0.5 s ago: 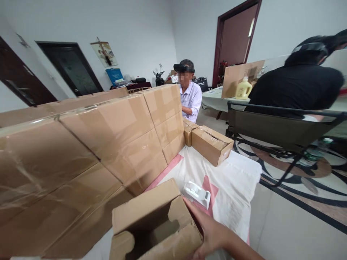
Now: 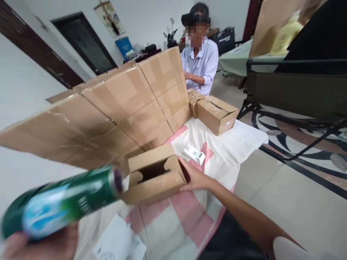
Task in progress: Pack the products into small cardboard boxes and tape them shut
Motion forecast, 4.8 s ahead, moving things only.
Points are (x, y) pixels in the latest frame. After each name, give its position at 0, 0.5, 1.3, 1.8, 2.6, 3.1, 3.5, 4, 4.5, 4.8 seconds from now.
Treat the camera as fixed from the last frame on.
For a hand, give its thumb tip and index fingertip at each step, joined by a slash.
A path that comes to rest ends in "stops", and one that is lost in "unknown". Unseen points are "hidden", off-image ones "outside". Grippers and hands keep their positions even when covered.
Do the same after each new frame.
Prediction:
small cardboard box: (155, 176) (159, 186) (160, 177) (159, 178) (156, 182) (155, 184) (156, 186) stops
green drink can: hidden (142, 174) (160, 178) (159, 178) (156, 183) (158, 193) (159, 191) (158, 194) (152, 183) (152, 183)
right hand: (180, 196)/(178, 157) (184, 197)/(179, 158) (181, 196)/(179, 158) (181, 196)/(179, 158) (181, 198)/(177, 161) (182, 201)/(177, 162) (182, 197)/(177, 161) (181, 199)/(176, 160) (182, 190)/(173, 165) (191, 151)/(192, 147)

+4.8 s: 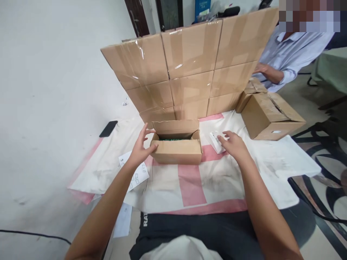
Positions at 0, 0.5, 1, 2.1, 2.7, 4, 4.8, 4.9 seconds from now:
left hand: (158, 144)/(147, 123) (155, 141)/(150, 121) (179, 158)/(181, 151) (228, 149)/(215, 128) (229, 149)/(216, 129) (227, 149)/(218, 131) (226, 151)/(218, 135) (226, 150)/(218, 134)
right hand: (219, 136)/(221, 134) (226, 139)/(226, 147) (224, 137)/(223, 143) (221, 137)/(222, 142) (230, 152)/(238, 159) (227, 151)/(237, 158) (226, 152)/(235, 161) (227, 152)/(235, 161)

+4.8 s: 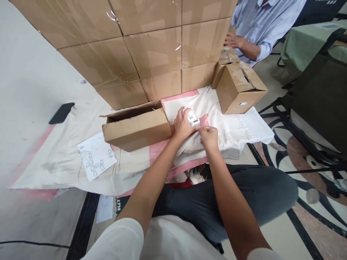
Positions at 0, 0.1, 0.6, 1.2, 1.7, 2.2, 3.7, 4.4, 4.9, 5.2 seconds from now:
white tape dispenser: (192, 118) (192, 118) (192, 119) (193, 118) (193, 118) (193, 117) (193, 118) (192, 118) (187, 113) (192, 119)
strip of clear tape: hidden hidden hidden hidden hidden hidden hidden (200, 130) (200, 125) (203, 124)
left hand: (198, 126)/(191, 110) (198, 126)/(191, 109) (197, 127)/(190, 110) (198, 127)/(191, 108) (198, 127)/(191, 108) (198, 127)/(190, 107) (199, 127)/(194, 109) (196, 126)/(190, 106) (193, 118)/(183, 102) (199, 127)/(193, 107)
right hand: (197, 127)/(205, 135) (198, 127)/(204, 135) (198, 128)/(200, 135) (204, 132)/(210, 142) (201, 136)/(202, 142) (203, 136)/(205, 143) (204, 140)/(205, 144) (203, 134)/(209, 141) (205, 130)/(213, 137) (207, 121)/(214, 134)

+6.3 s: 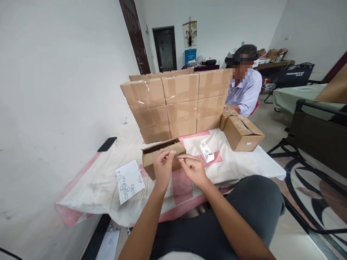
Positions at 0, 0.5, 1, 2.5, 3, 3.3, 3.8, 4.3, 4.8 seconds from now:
strip of clear tape: (177, 155) (169, 158) (166, 152) (164, 156) (163, 155) (162, 154) (162, 154) (161, 151) (160, 151)
left hand: (173, 151)/(175, 155) (162, 147)/(165, 150) (144, 137)/(149, 141) (162, 149)/(159, 147) (160, 146)/(158, 145) (160, 144)/(159, 144) (160, 145)/(159, 144) (160, 144)/(159, 144) (156, 142)/(157, 143)
right hand: (181, 159)/(190, 171) (172, 164)/(180, 169) (184, 166)/(191, 172) (167, 162)/(164, 168) (165, 161)/(164, 167) (165, 159)/(163, 164) (165, 158)/(168, 171) (172, 154)/(173, 145) (169, 155)/(172, 138)

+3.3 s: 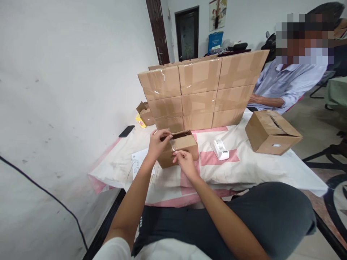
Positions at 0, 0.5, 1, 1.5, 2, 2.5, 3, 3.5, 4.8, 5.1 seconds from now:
small cardboard box: (179, 148) (179, 148) (172, 147) stops
strip of clear tape: (173, 145) (173, 145) (172, 142) (171, 142) (174, 137) (175, 138) stops
left hand: (172, 136)/(170, 136) (172, 136)/(171, 135) (171, 135)/(171, 135) (168, 133)/(169, 134) (173, 131)/(173, 133) (176, 134)/(176, 136) (174, 132)/(174, 132) (174, 132)/(176, 131) (158, 145)/(157, 145) (157, 146)/(156, 151)
right hand: (175, 151)/(173, 155) (175, 150)/(177, 163) (182, 147)/(184, 137) (180, 147)/(185, 131) (179, 148)/(181, 138) (179, 148)/(181, 140) (179, 148)/(181, 140) (180, 148)/(181, 139) (188, 142)/(190, 135) (188, 143)/(190, 134)

